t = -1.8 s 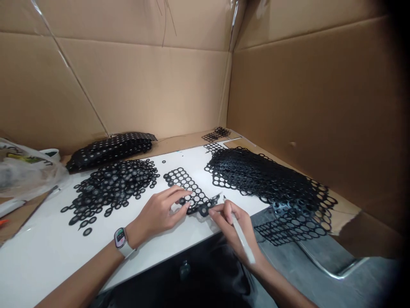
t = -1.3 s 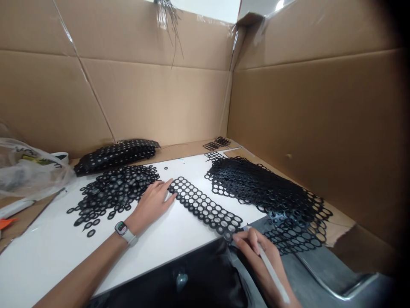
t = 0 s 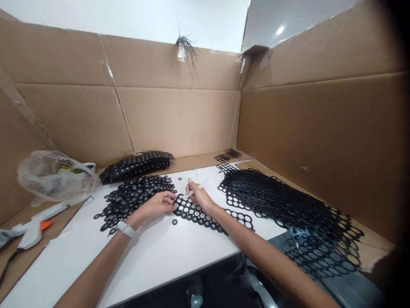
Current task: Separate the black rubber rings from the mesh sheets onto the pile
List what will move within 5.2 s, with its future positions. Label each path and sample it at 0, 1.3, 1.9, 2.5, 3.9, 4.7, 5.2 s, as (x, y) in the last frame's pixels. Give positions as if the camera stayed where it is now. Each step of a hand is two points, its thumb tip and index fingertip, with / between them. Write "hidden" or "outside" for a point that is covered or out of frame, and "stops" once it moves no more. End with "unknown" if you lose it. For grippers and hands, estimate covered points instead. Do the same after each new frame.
black rubber ring mesh strip: (208, 217) (209, 216) (210, 217) (205, 215) (204, 207) stops
white craft knife: (197, 188) (196, 200) (197, 200) (252, 218) (248, 227) stops
left hand: (177, 202)/(178, 198) (178, 200)/(177, 194) (178, 199)/(177, 194) (172, 197)/(175, 191) (198, 218)/(207, 220) (194, 213)/(198, 209) (192, 212)/(198, 206)
right hand: (187, 176)/(187, 191) (183, 190)/(186, 202) (184, 188)/(186, 200) (240, 211)/(240, 219) (238, 222)/(235, 225) stops

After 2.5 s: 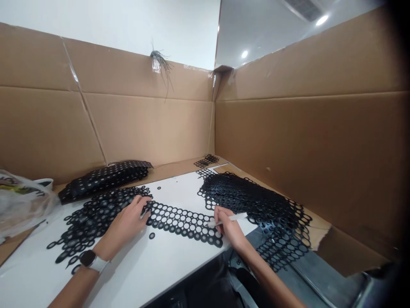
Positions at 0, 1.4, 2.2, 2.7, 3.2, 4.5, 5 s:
black rubber ring mesh strip: (184, 223) (183, 215) stops
white craft knife: (227, 219) (225, 229) (224, 230) stops
left hand: (150, 209)/(153, 202) (177, 228)/(187, 228) (173, 223)/(177, 218) (172, 222)/(177, 215) (165, 222)/(173, 211) (179, 223)/(177, 219) (179, 222)/(176, 225)
right hand: (217, 214)/(217, 222) (216, 225)/(213, 229) (215, 226)/(213, 231) stops

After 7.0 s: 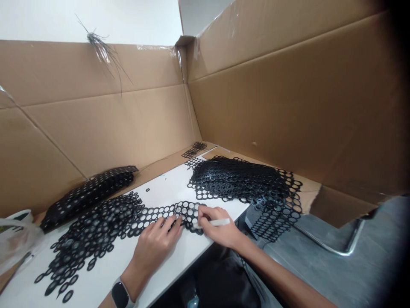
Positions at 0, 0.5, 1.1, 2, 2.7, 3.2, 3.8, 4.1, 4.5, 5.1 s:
white craft knife: (213, 222) (212, 222) (215, 220) (219, 213) (219, 213) (215, 212) (207, 206) (205, 207) (206, 208) (212, 197)
left hand: (178, 226)/(181, 218) (180, 230)/(192, 222) (183, 224)/(185, 225) (182, 222)/(184, 216) (184, 224)/(186, 220) (181, 220)/(182, 220) (177, 219)/(181, 214) (177, 219)/(181, 214) (177, 220)/(179, 218) (177, 220)/(180, 211)
right hand: (203, 218)/(202, 224) (203, 218)/(201, 224) (205, 217)/(201, 222) (196, 214)/(210, 217) (194, 223)/(210, 215) (191, 224)/(207, 214) (183, 214)/(199, 210) (182, 218)/(199, 211) (183, 220)/(198, 212) (201, 191)/(196, 198)

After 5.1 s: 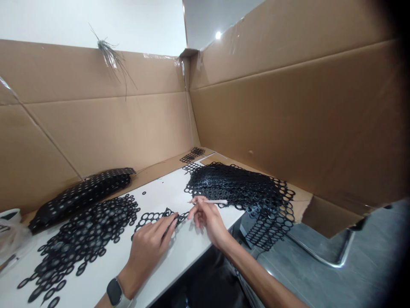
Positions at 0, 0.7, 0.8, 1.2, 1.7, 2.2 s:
white craft knife: (209, 202) (199, 204) (199, 204) (197, 207) (194, 210) (191, 212)
left hand: (173, 224)/(177, 215) (165, 227)/(179, 219) (166, 227)/(180, 219) (170, 225)/(179, 222) (168, 226)/(179, 225) (168, 227)/(177, 229)
right hand: (198, 196)/(193, 203) (194, 203)/(185, 218) (194, 203)/(185, 218) (188, 208)/(180, 222) (184, 211)/(177, 224) (180, 217)/(178, 233)

